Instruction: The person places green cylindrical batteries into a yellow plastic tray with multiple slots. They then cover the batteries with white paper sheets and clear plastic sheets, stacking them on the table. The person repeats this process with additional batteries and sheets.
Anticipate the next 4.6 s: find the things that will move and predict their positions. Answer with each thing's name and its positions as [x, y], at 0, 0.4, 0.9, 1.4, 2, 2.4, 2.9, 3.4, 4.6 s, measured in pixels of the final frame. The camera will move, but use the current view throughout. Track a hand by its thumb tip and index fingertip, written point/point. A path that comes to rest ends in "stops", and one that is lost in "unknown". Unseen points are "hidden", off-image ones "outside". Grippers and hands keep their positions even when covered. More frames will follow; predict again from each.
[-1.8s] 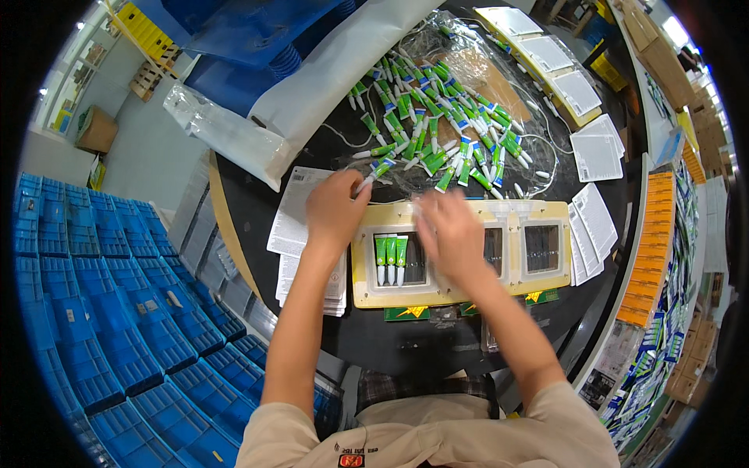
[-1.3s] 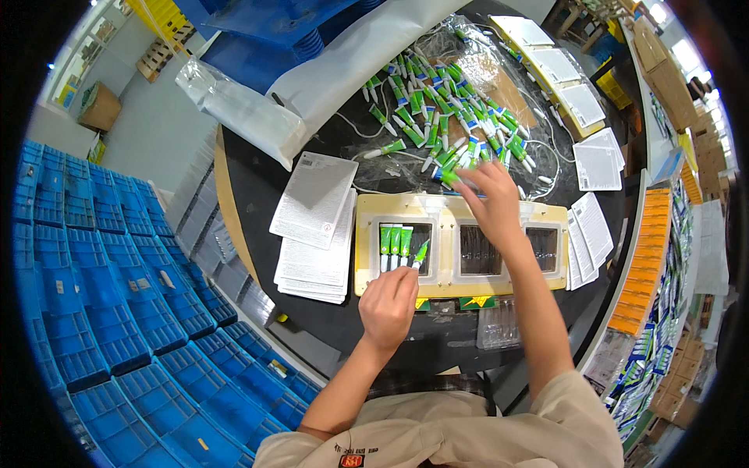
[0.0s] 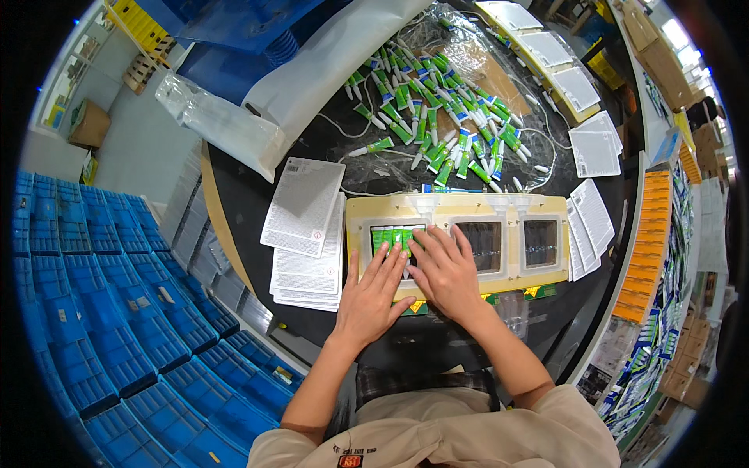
green tube with white cap: hidden hidden [412, 136] [463, 242] stops
green tube with white cap: [374, 147] [374, 147] [376, 146] [379, 155] [477, 253] [475, 245] [470, 233] [466, 233] [473, 243]
green tube with white cap: hidden hidden hidden hidden [504, 248] [492, 247] [481, 237] [479, 231] [481, 242]
left hand: [413, 299]/[402, 256] [410, 297]/[405, 257] [357, 158]/[360, 149] [368, 168]/[369, 153] [470, 268]/[465, 261] [472, 276]/[470, 266] [458, 271]/[468, 251] [460, 278]/[461, 256] [436, 171]/[441, 160]
right hand: [411, 269]/[415, 244] [422, 235]/[423, 217] [410, 143]/[413, 132] [478, 227]/[477, 214] [506, 266]/[511, 252] [489, 263]/[496, 249] [480, 248]/[485, 238] [474, 255]/[474, 235] [482, 267]/[492, 256]

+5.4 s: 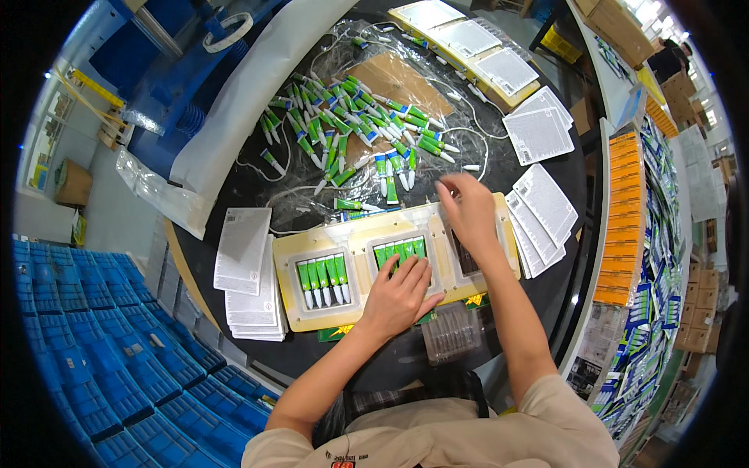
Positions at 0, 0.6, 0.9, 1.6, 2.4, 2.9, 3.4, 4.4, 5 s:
green tube with blue end: hidden [485, 242] [457, 246] [498, 245] [466, 244] stops
green tube with white cap: hidden [370, 206] [393, 217] [457, 252] [457, 246] stops
green tube with white cap: hidden [433, 149] [433, 149] [433, 149] [431, 148] [488, 248] [474, 236] [474, 242] [474, 242]
green tube with white cap: hidden [391, 188] [391, 188] [391, 188] [391, 188] [399, 195] [483, 242] hidden [481, 239]
green tube with blue end: hidden hidden hidden hidden hidden [420, 184] [420, 184] [400, 199] [493, 246]
left hand: [439, 293]/[429, 268] [358, 211]/[358, 200] [411, 265]/[419, 251] [454, 279]/[467, 263] [379, 176]/[363, 174] [397, 207]/[390, 194] [481, 264]/[484, 240] [483, 302]/[482, 268] [477, 291]/[476, 251]
right hand: [440, 186]/[444, 183] [490, 253]/[493, 238] [469, 267]/[465, 247] [499, 254]/[506, 240] [437, 149]/[444, 143] [489, 263]/[494, 257] [503, 265]/[505, 254] [407, 194]/[406, 193] [492, 264]/[496, 254]

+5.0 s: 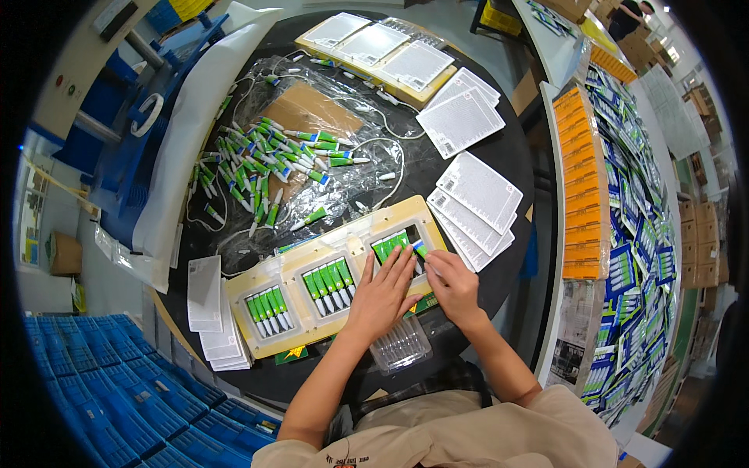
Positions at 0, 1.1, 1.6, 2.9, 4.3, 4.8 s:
white printed backing card: [205, 294] [205, 294] [215, 282] [275, 308] [263, 301] [265, 299]
white printed backing card: [480, 191] [474, 188] [495, 184] [339, 283] [330, 288] [330, 288]
white printed backing card: [465, 219] [465, 219] [465, 219] [465, 219] [471, 198] [403, 248]
left hand: [421, 296]/[411, 257] [351, 286]/[336, 256] [218, 297]/[193, 285] [320, 345]/[299, 304] [303, 333]/[286, 299] [305, 326]/[289, 295]
right hand: [428, 267]/[429, 257] [483, 211]/[494, 178] [508, 193]/[519, 183] [325, 302]/[325, 263] [506, 226]/[497, 203] [425, 304]/[416, 285]

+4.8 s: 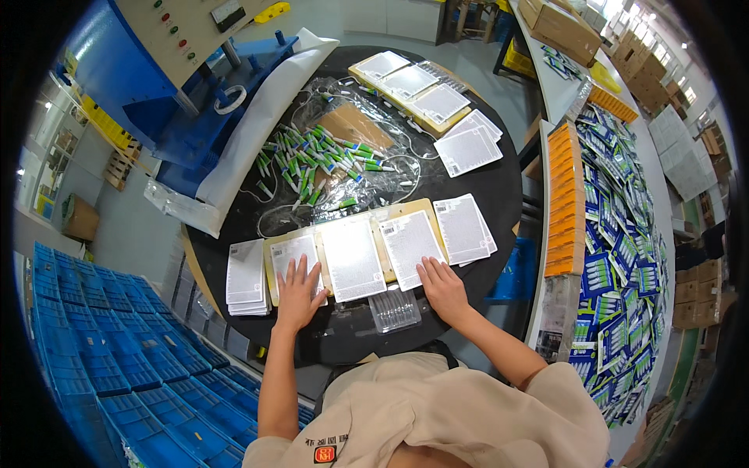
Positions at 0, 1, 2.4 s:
white-backed blister pack: [408, 81] [408, 81] [404, 232]
round black turntable: [345, 191] [346, 194] [354, 204]
left hand: [326, 292]/[317, 265] [234, 324]/[243, 314] [214, 311]/[231, 303]
right hand: [427, 284]/[421, 266] [519, 206]/[512, 216] [418, 265]/[404, 244]

